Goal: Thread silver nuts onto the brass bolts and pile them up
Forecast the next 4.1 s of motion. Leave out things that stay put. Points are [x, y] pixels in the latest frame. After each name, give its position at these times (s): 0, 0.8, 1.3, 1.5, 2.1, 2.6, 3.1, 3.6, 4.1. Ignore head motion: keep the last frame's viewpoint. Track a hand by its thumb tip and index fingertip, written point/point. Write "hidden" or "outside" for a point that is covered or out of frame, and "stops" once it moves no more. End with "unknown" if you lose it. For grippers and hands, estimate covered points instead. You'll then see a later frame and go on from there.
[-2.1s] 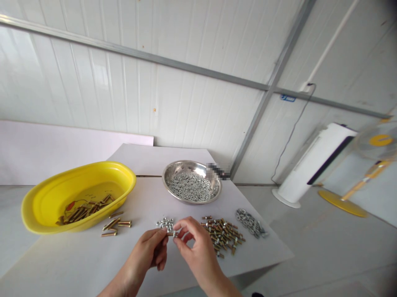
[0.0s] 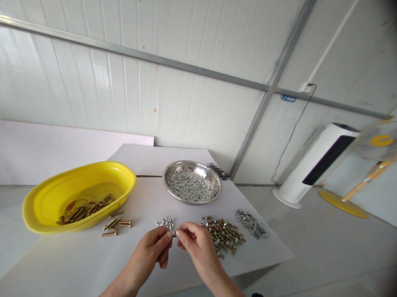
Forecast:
brass bolt: [174, 236] [175, 233] [176, 230] [175, 233] [177, 231] [178, 233] [180, 236] [196, 230] [239, 230]
silver nut: [177, 235] [176, 233] [177, 230] [177, 233] [178, 231] [178, 233] [182, 236] [198, 230] hidden
left hand: [176, 230]/[171, 245] [172, 226]/[170, 245] [174, 231]/[174, 240] [176, 234]/[177, 243] [174, 230]/[174, 246] [176, 230]/[176, 247] [178, 232]/[178, 247] [179, 231]/[179, 237] [171, 229]/[168, 240]
right hand: [177, 231]/[175, 237] [179, 238]/[174, 231] [176, 233]/[175, 231] [180, 228]/[179, 245] [179, 238]/[178, 226] [178, 234]/[179, 238] [191, 221]/[181, 229] [199, 232]/[198, 229] [239, 230]/[238, 230]

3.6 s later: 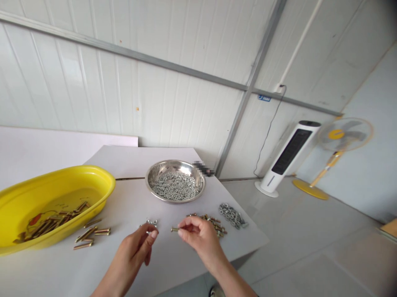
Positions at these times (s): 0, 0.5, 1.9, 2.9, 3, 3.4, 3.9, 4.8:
brass bolt: [177, 229] [220, 224] hidden hidden hidden hidden hidden hidden
brass bolt: [83, 246] [83, 246] hidden [124, 239] [132, 233] [138, 231] [148, 233] [148, 234]
silver nut: hidden hidden [142, 242] [143, 242] [142, 237] [146, 232] [156, 232] [156, 233]
left hand: [159, 232]/[160, 238] [150, 232]/[148, 243] [90, 241]/[97, 243] [125, 238]/[124, 237] [130, 233]/[126, 233] [139, 229]/[134, 230] [145, 234]/[144, 240] [146, 236]/[146, 244]
right hand: [180, 231]/[179, 228] [220, 224]/[220, 223] [155, 242]/[150, 237] [143, 245]/[141, 242] [141, 240]/[141, 236] [148, 237]/[151, 226] [156, 236]/[154, 229] [157, 227]/[153, 237]

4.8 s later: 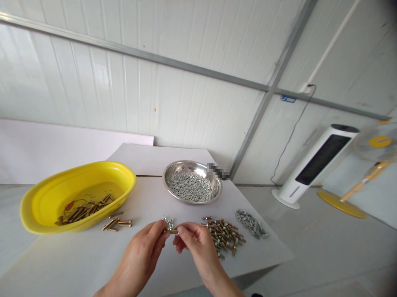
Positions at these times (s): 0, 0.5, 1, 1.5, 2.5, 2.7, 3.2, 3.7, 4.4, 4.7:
left hand: [168, 234]/[168, 241] [170, 225]/[169, 241] [174, 229]/[171, 245] [172, 224]/[170, 244] [173, 228]/[170, 247] [171, 224]/[169, 243] [176, 232]/[173, 246] [169, 222]/[167, 241] [176, 229]/[174, 248] [173, 226]/[171, 243]
right hand: [179, 226]/[175, 235] [185, 224]/[179, 221] [180, 226]/[179, 239] [187, 222]/[180, 221] [187, 221]/[178, 240] [178, 233]/[177, 223] [181, 225]/[178, 245] [181, 236]/[177, 223] [184, 224]/[185, 254] [180, 232]/[180, 223]

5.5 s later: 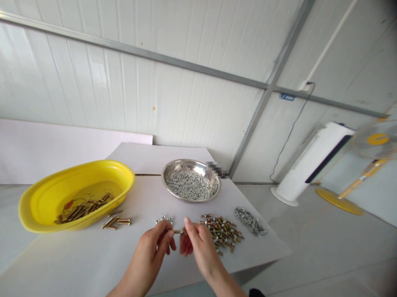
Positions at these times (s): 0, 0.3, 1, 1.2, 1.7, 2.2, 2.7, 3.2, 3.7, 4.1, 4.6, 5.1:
brass bolt: [177, 232] [172, 225] [175, 230] [178, 234] [175, 228] [178, 236] [174, 228] [178, 236] [175, 229] stops
silver nut: [182, 232] [175, 224] [177, 230] [181, 234] [178, 228] [181, 236] [176, 228] [180, 235] [177, 229] stops
left hand: [175, 231]/[175, 243] [171, 223]/[170, 238] [175, 230]/[175, 244] [177, 232]/[176, 246] [173, 224]/[172, 240] [177, 232]/[176, 249] [172, 223]/[171, 241] [178, 232]/[177, 249] [174, 225]/[173, 243] [174, 231]/[175, 240] [174, 228]/[174, 242] [175, 227]/[174, 243]
right hand: [185, 218]/[180, 243] [178, 231]/[177, 220] [178, 228]/[180, 241] [183, 221]/[184, 253] [180, 233]/[177, 226] [181, 223]/[184, 252] [179, 235]/[176, 226] [182, 223]/[182, 252] [179, 237]/[177, 227] [178, 230]/[176, 234] [182, 226]/[179, 225] [178, 230]/[177, 232]

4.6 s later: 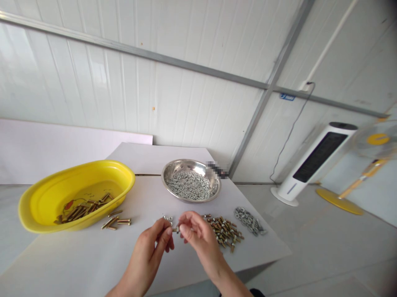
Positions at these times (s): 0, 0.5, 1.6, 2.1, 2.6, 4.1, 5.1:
brass bolt: [176, 230] [176, 230] [175, 229] [180, 236] [176, 231] [191, 236] [233, 223]
left hand: [174, 229]/[174, 242] [175, 227]/[174, 243] [173, 225]/[172, 241] [177, 233]/[177, 250] [173, 224]/[173, 242] [178, 240]/[180, 228] [174, 237]/[176, 229]
right hand: [182, 226]/[180, 225] [178, 231]/[177, 232] [178, 233]/[175, 227] [186, 220]/[179, 244] [179, 236]/[175, 229] [193, 234]/[192, 239] [232, 220]/[234, 226]

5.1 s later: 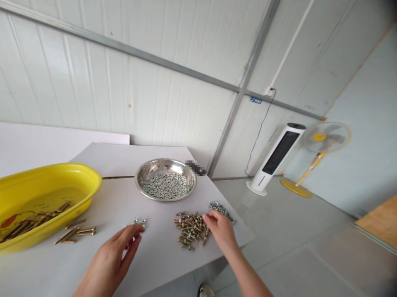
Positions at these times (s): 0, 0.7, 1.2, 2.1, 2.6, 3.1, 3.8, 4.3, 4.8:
brass bolt: [86, 233] hidden hidden [98, 239] [127, 233] [129, 234] [133, 234] [133, 234] [134, 237]
silver nut: hidden hidden hidden [141, 239] [135, 238] [137, 235] [142, 230] [143, 230] [143, 234]
left hand: [140, 241]/[143, 231] [111, 232]/[118, 231] [84, 235]/[100, 230] [95, 242]/[105, 239] [123, 231]/[123, 227] [129, 230]/[126, 230] [132, 232]/[125, 240] [133, 237]/[125, 242] [128, 243]/[133, 246]
right hand: [203, 215]/[205, 220] [178, 219]/[178, 222] [147, 233]/[141, 230] [145, 242]/[140, 241] [132, 239]/[135, 233] [136, 239]/[139, 228] [144, 233]/[140, 229] [140, 234]/[143, 227] [143, 228]/[142, 239]

